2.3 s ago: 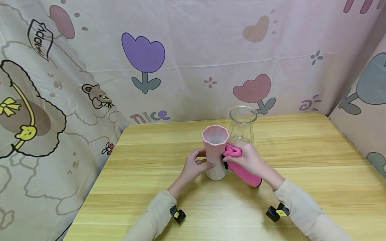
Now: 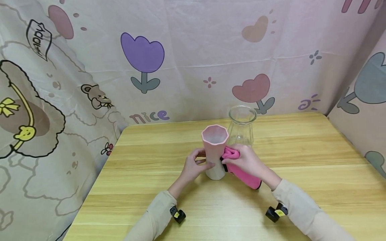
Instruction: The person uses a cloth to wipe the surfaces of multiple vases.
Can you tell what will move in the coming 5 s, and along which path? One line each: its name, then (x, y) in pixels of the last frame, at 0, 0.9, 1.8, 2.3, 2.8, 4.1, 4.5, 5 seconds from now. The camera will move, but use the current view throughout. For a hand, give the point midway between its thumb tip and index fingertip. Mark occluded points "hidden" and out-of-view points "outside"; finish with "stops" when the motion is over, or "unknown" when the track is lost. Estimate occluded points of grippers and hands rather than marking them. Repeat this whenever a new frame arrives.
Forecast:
pink cloth with black trim: (241, 169) (246, 160) (249, 164) (248, 167) (241, 148) (249, 167) (249, 166) (240, 162)
right hand: (219, 157) (233, 145) (234, 150) (233, 153) (227, 137) (219, 171) (218, 169) (220, 153)

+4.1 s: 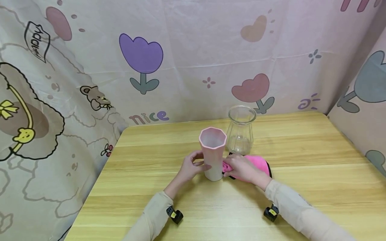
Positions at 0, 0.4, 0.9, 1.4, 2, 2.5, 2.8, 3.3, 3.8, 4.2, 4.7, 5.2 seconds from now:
pink cloth with black trim: (249, 167) (249, 167) (240, 163) (242, 151) (241, 166) (248, 170) (248, 170) (242, 171) (239, 161) (243, 158) (280, 169) (298, 173)
left hand: (205, 161) (205, 161) (205, 161) (205, 161) (205, 161) (205, 160) (205, 161) (205, 161) (205, 161) (205, 161) (194, 160) (178, 155)
right hand: (218, 172) (218, 169) (220, 153) (225, 138) (219, 158) (219, 172) (221, 176) (218, 164) (221, 148) (229, 142) (262, 145) (278, 148)

